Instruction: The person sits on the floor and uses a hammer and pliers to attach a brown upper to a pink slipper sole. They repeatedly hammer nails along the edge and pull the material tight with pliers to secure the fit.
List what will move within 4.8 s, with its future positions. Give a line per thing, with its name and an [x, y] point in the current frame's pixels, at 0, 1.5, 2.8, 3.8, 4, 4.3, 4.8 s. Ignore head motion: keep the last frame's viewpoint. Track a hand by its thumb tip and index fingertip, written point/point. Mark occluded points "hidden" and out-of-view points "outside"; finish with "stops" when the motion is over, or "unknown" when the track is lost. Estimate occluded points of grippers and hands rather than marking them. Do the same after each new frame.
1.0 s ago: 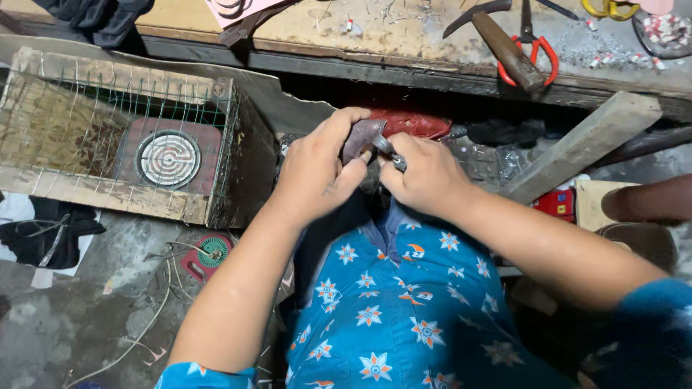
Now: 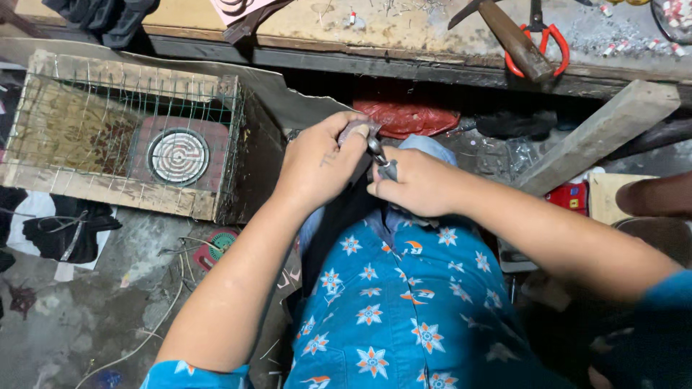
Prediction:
brown slipper upper on a shoe last: [357, 140] [348, 149] [368, 161] [352, 164] [364, 169] [355, 160] [337, 163]
metal lasting pliers: [387, 170] [373, 179] [395, 179] [380, 192] [393, 198] [378, 185] [360, 204]
left hand: [362, 129]/[364, 119] [344, 140]/[349, 124] [365, 164]/[356, 148] [352, 162]/[344, 147] [363, 173]/[354, 160] [353, 160]/[347, 144] [338, 161]/[336, 148]
right hand: [374, 192]/[377, 177] [364, 198]/[366, 193] [394, 192]/[404, 178] [369, 217]/[368, 216] [390, 215]/[385, 210] [361, 184]/[369, 174] [357, 227]/[347, 220]

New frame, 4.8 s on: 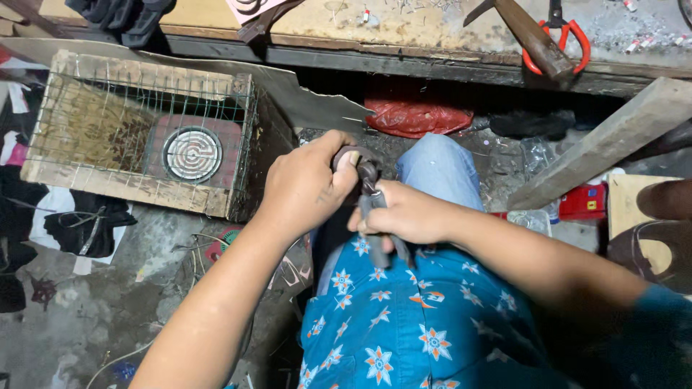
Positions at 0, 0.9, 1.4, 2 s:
brown slipper upper on a shoe last: [350, 162] [369, 160] [363, 158] [391, 195]
metal lasting pliers: [373, 203] [379, 196] [375, 188] [413, 216]
left hand: [351, 160]/[349, 147] [355, 159]/[359, 146] [347, 180]/[337, 151] [391, 199]/[386, 171]
right hand: [370, 227]/[360, 219] [372, 206]/[382, 199] [366, 195]/[374, 190] [418, 241]/[429, 218]

